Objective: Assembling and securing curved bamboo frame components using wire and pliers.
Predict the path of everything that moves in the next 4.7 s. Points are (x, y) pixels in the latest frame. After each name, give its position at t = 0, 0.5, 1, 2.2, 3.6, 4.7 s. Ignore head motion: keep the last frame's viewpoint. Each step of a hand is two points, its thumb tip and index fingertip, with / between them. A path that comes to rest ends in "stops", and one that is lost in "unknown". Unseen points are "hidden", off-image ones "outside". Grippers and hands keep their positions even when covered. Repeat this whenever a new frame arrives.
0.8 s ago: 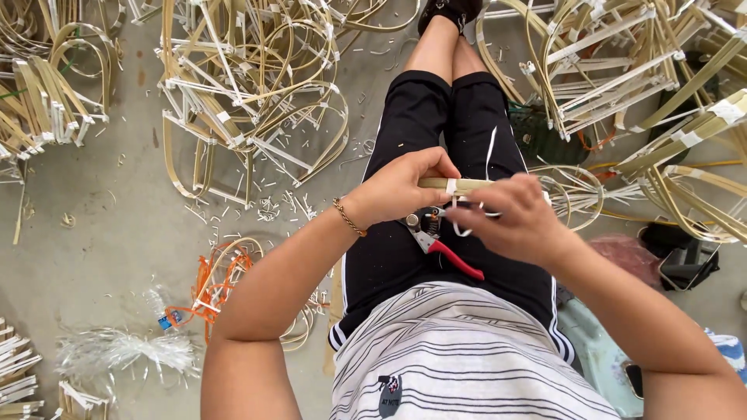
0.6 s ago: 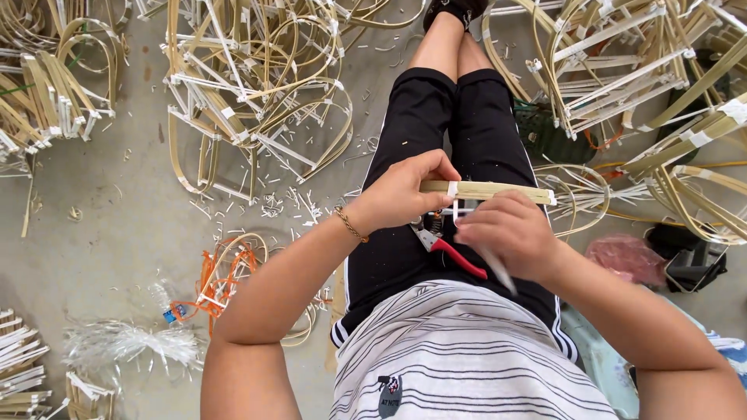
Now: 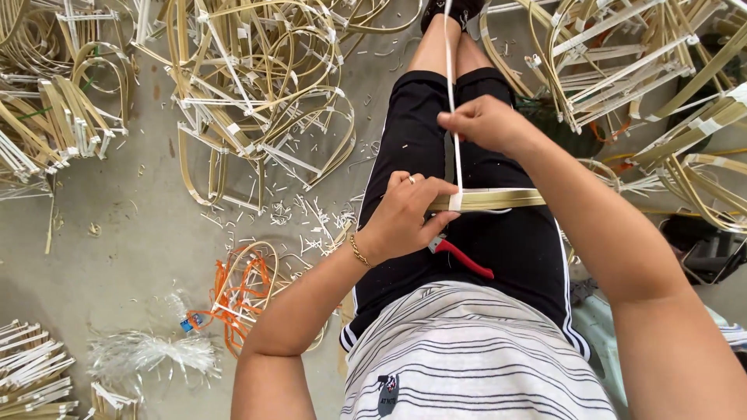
curved bamboo frame with white wrapping: (488, 199) (465, 188) (478, 200) (391, 119) (456, 139) (448, 140)
thin white binding strip: (452, 105) (473, 200) (471, 152) (496, 168) (485, 157) (495, 150)
left hand: (455, 216)/(456, 191) (439, 197)/(441, 179) (452, 214)/(458, 189) (398, 186)/(412, 183) (422, 191)/(439, 194) (433, 198)/(443, 196)
right hand: (441, 120)/(461, 140) (474, 203)/(467, 199) (467, 156)/(471, 162) (576, 166)/(565, 191) (442, 201)/(437, 183) (477, 168)/(482, 156)

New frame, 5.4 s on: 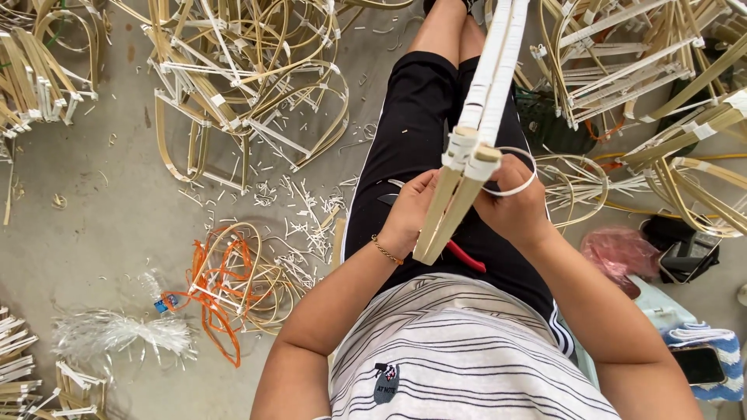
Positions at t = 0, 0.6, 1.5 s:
curved bamboo frame with white wrapping: (473, 146) (494, 150) (485, 150)
thin white binding strip: (528, 180) (536, 144) hidden
right hand: (468, 179)/(480, 168) (468, 181)/(475, 170) (478, 187)/(472, 181)

